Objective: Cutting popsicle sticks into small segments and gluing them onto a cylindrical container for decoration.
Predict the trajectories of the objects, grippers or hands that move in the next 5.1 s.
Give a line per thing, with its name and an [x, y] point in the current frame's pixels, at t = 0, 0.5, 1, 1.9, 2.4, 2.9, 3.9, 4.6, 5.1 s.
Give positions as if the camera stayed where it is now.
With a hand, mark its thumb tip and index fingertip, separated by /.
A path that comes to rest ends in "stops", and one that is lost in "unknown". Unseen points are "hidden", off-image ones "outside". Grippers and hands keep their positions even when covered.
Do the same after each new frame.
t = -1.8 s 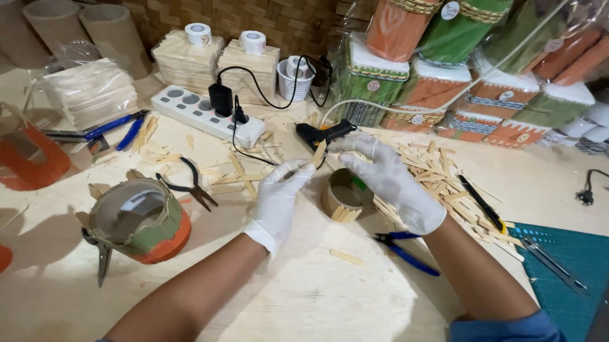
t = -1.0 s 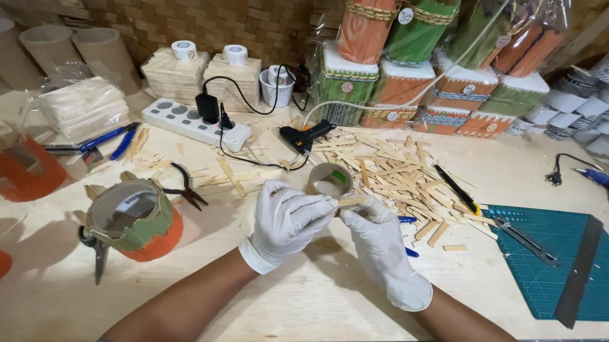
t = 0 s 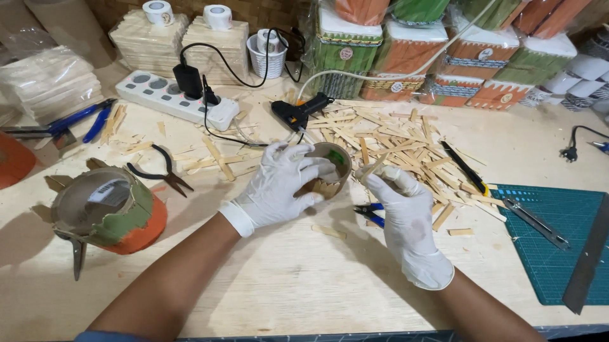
short pointed popsicle stick segment: [374, 166] [357, 178] [343, 182] [332, 186] stops
small cardboard cylinder with stick trim: [326, 172] [321, 177] [324, 185] stops
left hand: [327, 194]/[325, 172] [318, 198]/[313, 180] [321, 196]/[319, 182] [328, 183]/[329, 176] [326, 183]/[326, 178] [325, 181]/[326, 185] [326, 185]/[328, 182] [327, 185]/[326, 181] [323, 181]/[324, 180]
right hand: [361, 174]/[367, 166] [354, 191]/[366, 182] [344, 193]/[351, 185] [333, 197]/[344, 192] [331, 201]/[340, 190] [335, 200]/[338, 184] stops

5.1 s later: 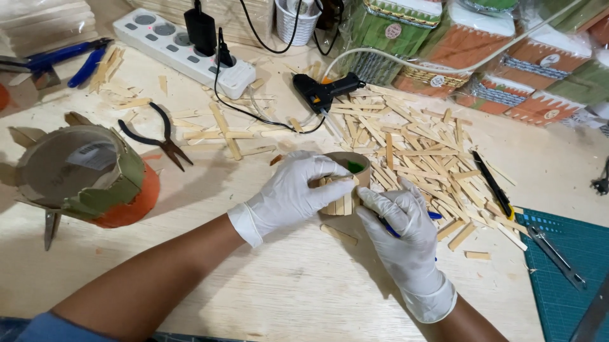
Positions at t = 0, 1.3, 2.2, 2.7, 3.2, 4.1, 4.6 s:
short pointed popsicle stick segment: [355, 192] [362, 200] [364, 193] [367, 186] [365, 176] [359, 161] [359, 166]
small cardboard cylinder with stick trim: [344, 183] [348, 188] [348, 182] [349, 180] [345, 176] [343, 164] [343, 162]
left hand: [350, 183]/[350, 181] [336, 197]/[358, 182] [336, 197]/[352, 177] [345, 188]/[359, 162] [342, 198]/[348, 170] [339, 181]/[344, 164] [339, 186]/[340, 174]
right hand: [357, 209]/[364, 193] [359, 214]/[371, 199] [362, 205]/[374, 188] [363, 207]/[376, 185] [369, 191]/[377, 173] [375, 194]/[379, 174] [374, 201]/[378, 177]

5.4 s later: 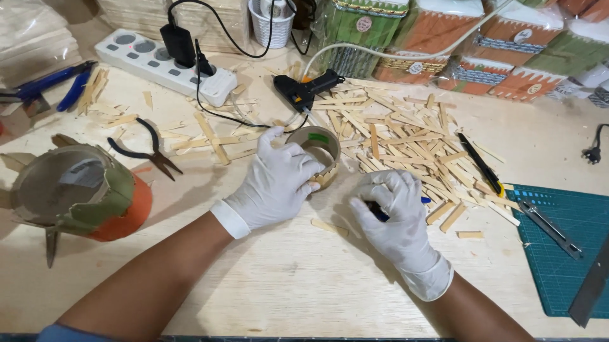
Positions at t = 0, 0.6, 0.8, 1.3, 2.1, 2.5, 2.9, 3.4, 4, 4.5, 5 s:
short pointed popsicle stick segment: [332, 174] [335, 179] [336, 181] [340, 188] [335, 186] [333, 183] stops
flat popsicle stick segment: [330, 227] [350, 203] [365, 193] [375, 194] [391, 186] [380, 191] [361, 202] [352, 209] [348, 197] [344, 190] [344, 200]
blue-handled flush cutters: [383, 211] [383, 211] [383, 211] [383, 211] [383, 211] [383, 211] [383, 211] [383, 211] [385, 206] [391, 191] [380, 219]
left hand: [320, 183]/[314, 172] [330, 190]/[331, 171] [351, 205]/[346, 184] [295, 184]/[302, 176] [329, 198]/[333, 161] [337, 202]/[339, 188] [352, 217]/[349, 214] [352, 221]/[348, 229] [350, 214]/[353, 218] [342, 206]/[351, 201] [339, 212]/[346, 199]
right hand: [349, 200]/[356, 197] [355, 209]/[360, 204] [361, 200]/[364, 198] [375, 197]/[379, 195] [392, 189]/[394, 188] [379, 196]/[381, 194] [363, 208]/[365, 207] [386, 215]/[397, 188] [388, 232]/[402, 197] [401, 212]/[384, 201] [372, 228]/[370, 204]

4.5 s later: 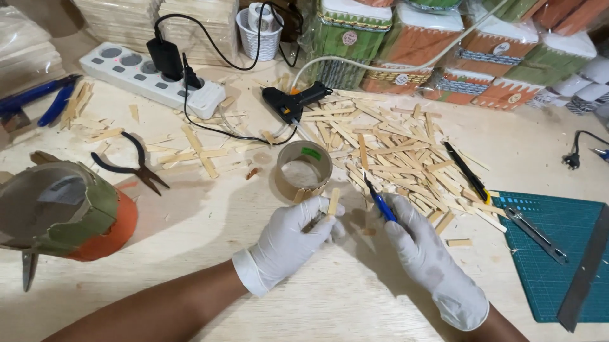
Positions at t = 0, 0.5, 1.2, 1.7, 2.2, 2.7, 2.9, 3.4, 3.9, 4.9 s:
flat popsicle stick segment: [334, 202] [335, 213] [352, 238] [343, 213] [338, 221] stops
blue-handled flush cutters: [381, 201] [370, 226] [389, 214] [398, 214] [376, 234] stops
left hand: [333, 219]/[342, 213] [330, 225]/[336, 211] [335, 243]/[344, 243] [336, 225]/[342, 221] [331, 228]/[334, 233] [332, 235]/[337, 233] [333, 236]/[341, 226] stops
right hand: [391, 223]/[374, 212] [363, 240]/[360, 215] [360, 234]/[359, 227] [377, 221]/[377, 201] [364, 245]/[361, 221] [360, 244]/[357, 222] [361, 244]/[359, 222] [361, 242]/[360, 223] [360, 240]/[362, 224] [359, 236]/[361, 221]

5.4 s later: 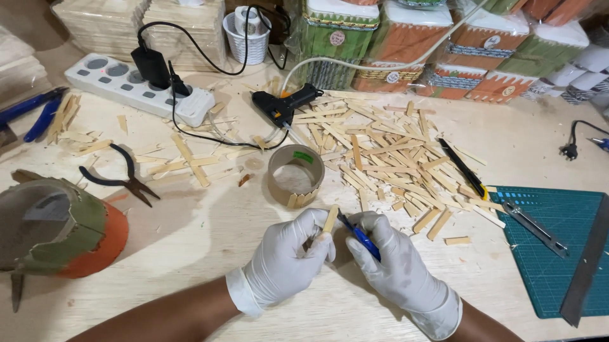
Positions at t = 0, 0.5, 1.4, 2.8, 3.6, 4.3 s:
flat popsicle stick segment: [330, 219] [331, 221] [332, 224] [349, 228] [333, 220] [328, 218]
blue-handled flush cutters: [361, 236] [361, 236] [362, 238] [382, 209] [364, 222] [358, 239]
left hand: [326, 238]/[335, 225] [326, 238]/[337, 225] [328, 242]/[339, 225] [328, 243]/[324, 248] [332, 229]/[334, 232] [326, 230]/[330, 229]
right hand: [351, 244]/[355, 222] [354, 244]/[357, 231] [355, 245]/[364, 225] [358, 227]/[357, 222] [360, 234]/[366, 217] [350, 242]/[346, 223]

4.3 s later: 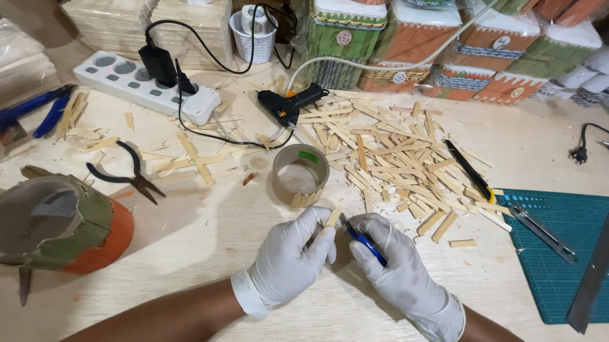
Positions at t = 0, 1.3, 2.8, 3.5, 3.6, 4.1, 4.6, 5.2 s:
left hand: [330, 231]/[334, 230] [328, 229]/[334, 222] [333, 236]/[341, 226] [336, 236]/[340, 232] stops
right hand: [354, 244]/[350, 225] [359, 247]/[343, 229] [360, 245]/[357, 222] [358, 244]/[351, 224] [358, 245]/[352, 224] [357, 246]/[356, 238] [355, 247]/[352, 229] [354, 246]/[356, 228]

